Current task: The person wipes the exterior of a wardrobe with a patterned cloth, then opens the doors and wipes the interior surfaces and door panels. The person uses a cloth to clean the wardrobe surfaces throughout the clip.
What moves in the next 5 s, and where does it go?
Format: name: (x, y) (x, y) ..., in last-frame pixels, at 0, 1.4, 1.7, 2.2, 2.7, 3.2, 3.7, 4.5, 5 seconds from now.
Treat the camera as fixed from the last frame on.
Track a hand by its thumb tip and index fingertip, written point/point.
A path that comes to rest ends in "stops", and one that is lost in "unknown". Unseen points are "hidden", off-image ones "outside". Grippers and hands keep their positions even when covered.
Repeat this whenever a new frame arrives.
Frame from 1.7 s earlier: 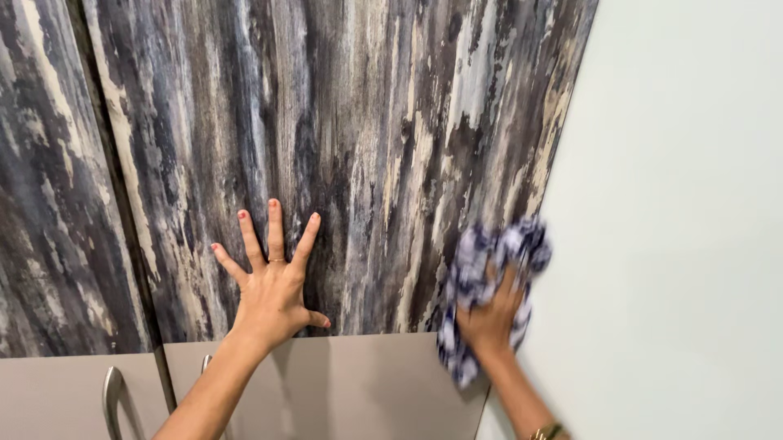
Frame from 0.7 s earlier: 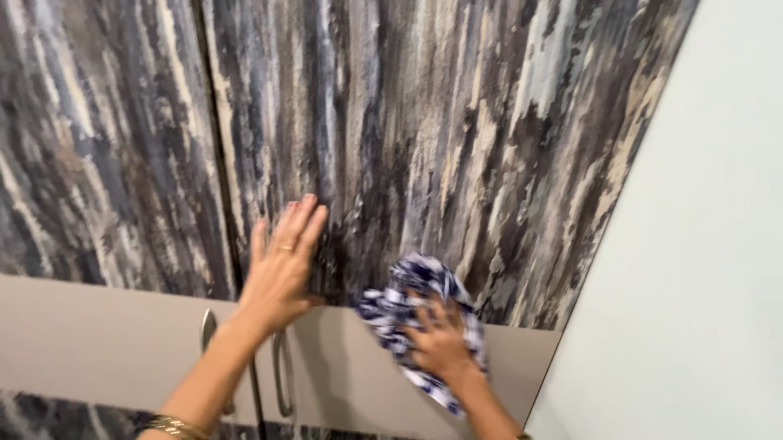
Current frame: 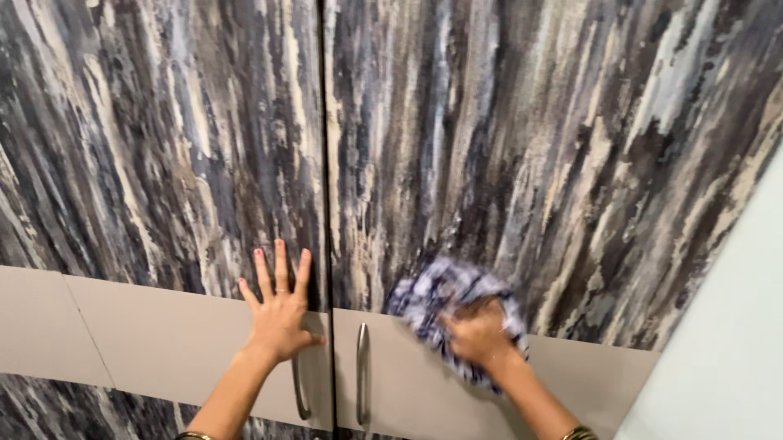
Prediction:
navy and white floral cloth: (455, 312) (419, 200) (370, 299) (421, 302) (631, 325) (657, 287) (601, 380) (473, 362) (592, 417)
left hand: (323, 344)/(303, 251) (310, 346)/(319, 271) (313, 358)/(320, 281) (314, 355)/(317, 277) (313, 354)/(311, 272) (377, 330)/(356, 264) (453, 382)/(463, 306) (418, 381)/(452, 320) (451, 394)/(448, 321)
right hand: (449, 331)/(435, 304) (387, 229)/(396, 188) (365, 318)/(352, 296) (386, 330)/(376, 308) (544, 349)/(550, 317) (604, 286)/(690, 266) (564, 379)/(600, 348) (469, 388)/(468, 361) (548, 405)/(561, 385)

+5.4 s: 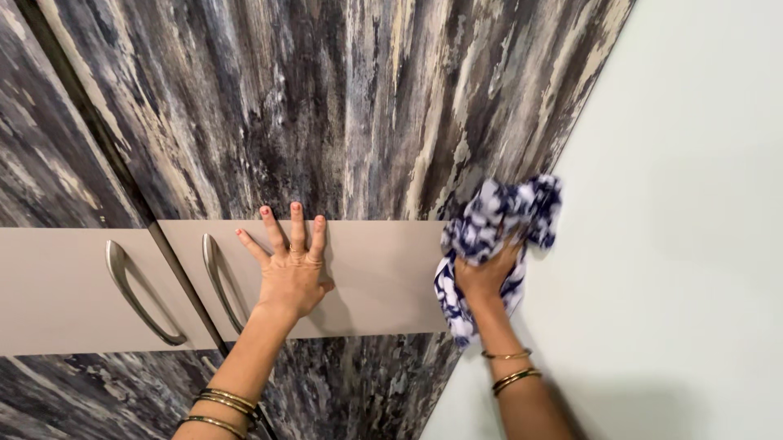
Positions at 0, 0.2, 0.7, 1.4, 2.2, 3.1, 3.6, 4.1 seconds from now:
navy and white floral cloth: (494, 242) (461, 314) (492, 235) (361, 295) (298, 215) (249, 325) (263, 323) (155, 287)
left hand: (332, 287)/(322, 217) (330, 287)/(320, 217) (332, 285)/(324, 217) (254, 304)/(268, 231) (173, 287)/(147, 214) (152, 272)/(147, 213) (151, 265)/(159, 213) (148, 263)/(161, 224)
right hand: (465, 253)/(478, 235) (438, 298)/(447, 280) (437, 273)/(445, 256) (355, 313)/(345, 297) (267, 257)/(277, 234) (225, 345)/(224, 327) (235, 333)/(236, 329) (183, 290)/(172, 249)

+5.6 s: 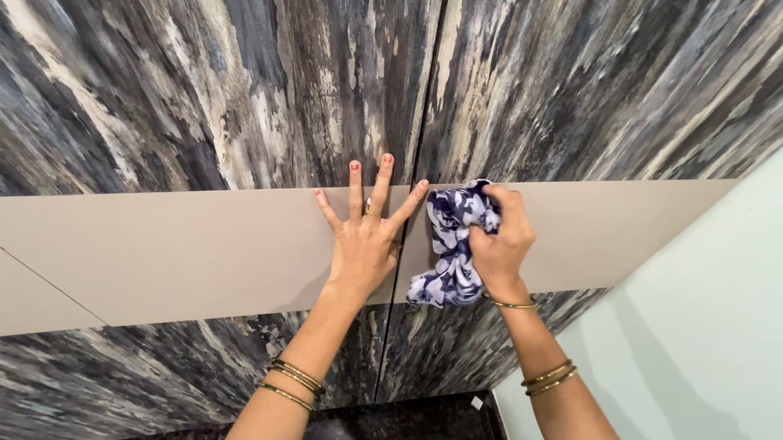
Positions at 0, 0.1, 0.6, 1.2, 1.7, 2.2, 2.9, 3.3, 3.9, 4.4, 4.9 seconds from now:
navy and white floral cloth: (454, 241) (443, 261) (456, 261) (423, 249) (503, 272) (638, 215) (643, 239) (622, 251) (609, 233) (541, 256) (485, 293)
left hand: (388, 238)/(425, 185) (391, 240)/(425, 184) (392, 244)/(426, 186) (374, 240)/(426, 187) (371, 243)/(426, 186) (385, 257)/(423, 189) (510, 278)/(546, 216) (497, 287)/(538, 223) (439, 299)/(454, 228) (412, 289)/(454, 229) (402, 291)/(456, 231)
right hand: (483, 230)/(483, 204) (469, 240)/(469, 219) (463, 258)/(464, 238) (429, 274)/(425, 250) (495, 302)/(491, 272) (617, 203)/(644, 199) (614, 243)/(649, 215) (575, 257)/(612, 230) (561, 247)/(591, 217) (535, 281)/(525, 267) (483, 310)/(476, 305)

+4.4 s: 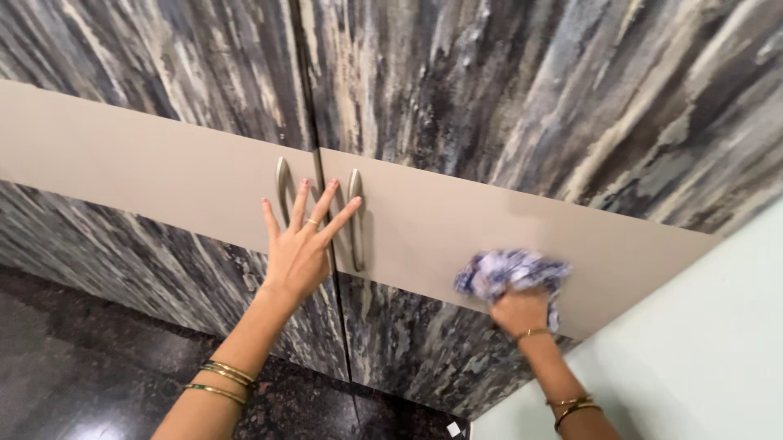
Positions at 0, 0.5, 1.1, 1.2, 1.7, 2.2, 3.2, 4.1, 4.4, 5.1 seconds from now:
navy and white floral cloth: (514, 276) (434, 292) (405, 290) (407, 295) (362, 214) (488, 300) (555, 339) (326, 265) (321, 222) outside
left hand: (309, 241)/(356, 197) (294, 238)/(351, 197) (281, 257)/(307, 196) (279, 254)/(304, 198) (270, 255)/(299, 209) (275, 255)/(303, 217) (366, 254)/(406, 209) (221, 250)/(238, 220) (237, 222)/(249, 192) outside
right hand: (498, 300)/(493, 283) (424, 306)/(422, 300) (398, 306)/(395, 299) (396, 310)/(396, 307) (346, 245)/(351, 243) (481, 313)/(495, 309) (522, 349)/(547, 333) (342, 276)/(332, 259) (343, 219)/(341, 204) outside

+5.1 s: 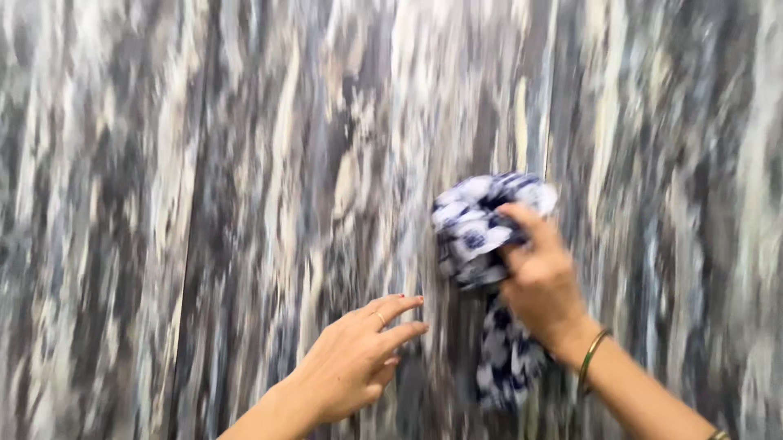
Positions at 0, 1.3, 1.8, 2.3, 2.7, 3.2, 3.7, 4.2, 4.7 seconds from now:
navy and white floral cloth: (487, 251) outside outside (252, 62) (218, 97) (214, 38) outside outside outside
left hand: (384, 365)/(415, 328) (261, 106)/(212, 12) (255, 106)/outside (219, 53)/outside (217, 56)/(227, 30) (210, 56)/(205, 23) (244, 106)/(182, 5) (237, 107)/(220, 29) (343, 129)/(306, 23)
right hand: (507, 263)/(497, 238) outside outside (202, 19)/(223, 0) (209, 79)/(183, 46) (219, 70)/(219, 36) outside outside outside

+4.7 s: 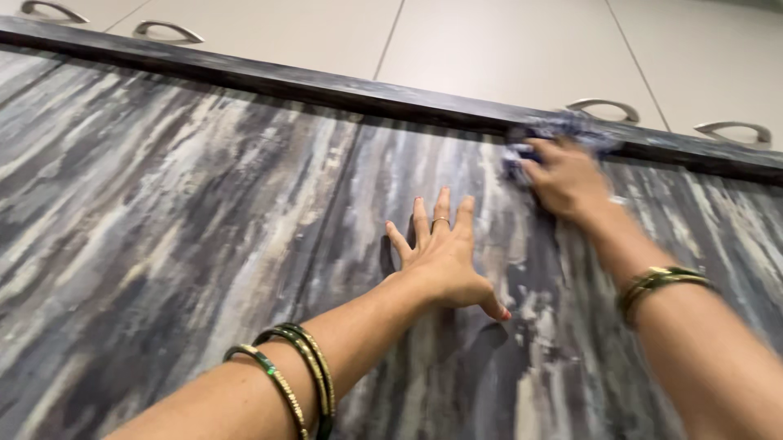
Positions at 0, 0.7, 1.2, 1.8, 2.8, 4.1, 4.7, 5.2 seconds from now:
navy and white floral cloth: (558, 147) (703, 193) (678, 206) (605, 215) (483, 160) (429, 199) (555, 233) (756, 387)
left hand: (501, 320)/(458, 198) (560, 339)/(485, 217) (561, 339)/(486, 219) (521, 351)/(491, 219) (380, 304)/(284, 197) (377, 303)/(285, 192) (539, 397)/(499, 242) outside/(558, 292)
right hand: (529, 165)/(536, 145) (650, 196)/(652, 178) (639, 222)/(644, 195) (565, 247)/(554, 240) (428, 163)/(447, 140) (424, 222)/(422, 205) (550, 274)/(542, 234) outside/(715, 381)

